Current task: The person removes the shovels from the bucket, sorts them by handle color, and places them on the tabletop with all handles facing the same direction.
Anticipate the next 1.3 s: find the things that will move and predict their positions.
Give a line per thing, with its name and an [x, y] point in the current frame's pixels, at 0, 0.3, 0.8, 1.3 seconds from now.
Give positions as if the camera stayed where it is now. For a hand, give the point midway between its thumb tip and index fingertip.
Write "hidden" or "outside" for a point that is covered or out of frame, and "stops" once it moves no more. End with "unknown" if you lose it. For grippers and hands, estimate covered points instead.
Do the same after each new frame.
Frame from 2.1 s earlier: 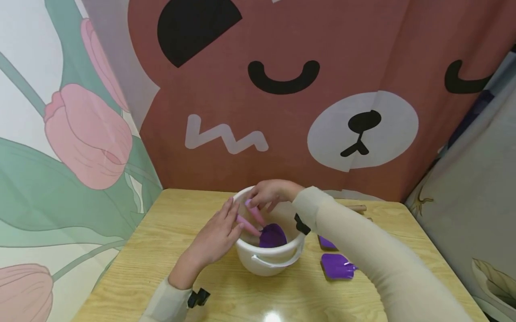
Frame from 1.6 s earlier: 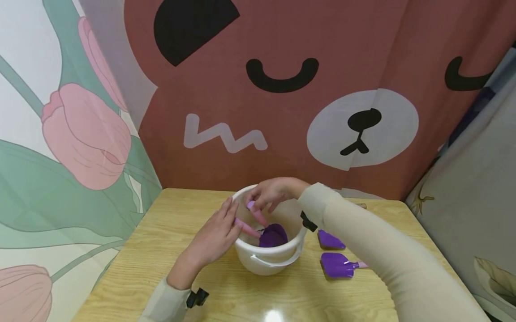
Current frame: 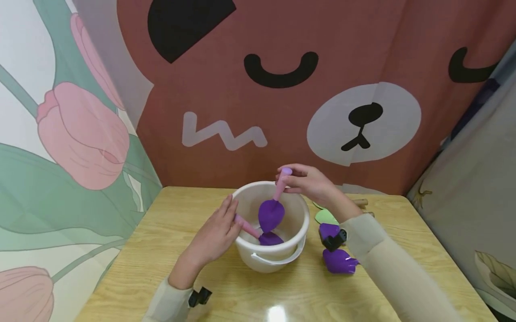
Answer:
pointed purple shovel with pink handle: [275, 201] [284, 196] [296, 191] [312, 190]
right hand: [281, 176] [299, 169] [326, 167] [351, 171]

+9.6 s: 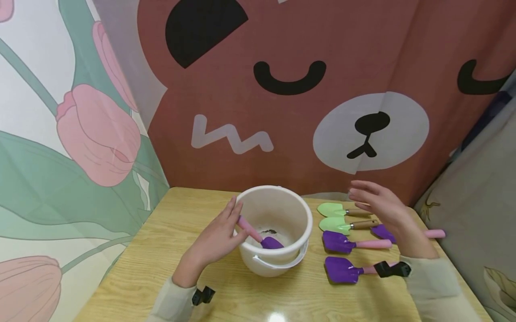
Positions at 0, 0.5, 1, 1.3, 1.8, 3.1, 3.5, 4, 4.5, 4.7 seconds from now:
right hand: [353, 186] [339, 184] [327, 182] [319, 184] [299, 190] [261, 208] [254, 211] [247, 216] [241, 222] [241, 225]

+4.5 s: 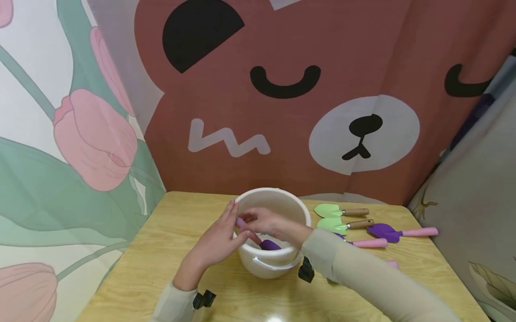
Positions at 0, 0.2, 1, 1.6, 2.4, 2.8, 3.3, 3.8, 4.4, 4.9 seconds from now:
pointed purple shovel with pink handle: [261, 243] [262, 242] [259, 242] [256, 234] [259, 215] [259, 215] [263, 213] [271, 206] [277, 201] [288, 195]
right hand: [240, 223] [240, 227] [241, 225] [247, 207] [263, 188] [265, 186] [267, 183] [278, 176] [291, 170] [306, 163]

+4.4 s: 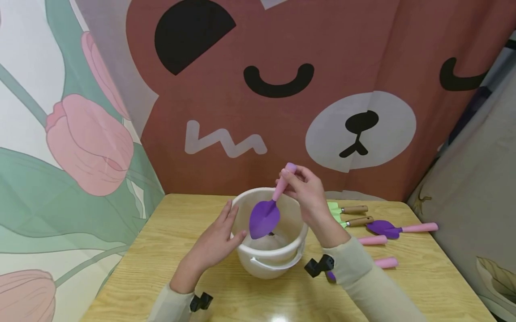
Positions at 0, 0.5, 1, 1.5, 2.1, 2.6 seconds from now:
pointed purple shovel with pink handle: [273, 201] [284, 195] [298, 191] [310, 190] [326, 186] hidden
right hand: [286, 169] [301, 162] [320, 158] [335, 158] [356, 154] unknown

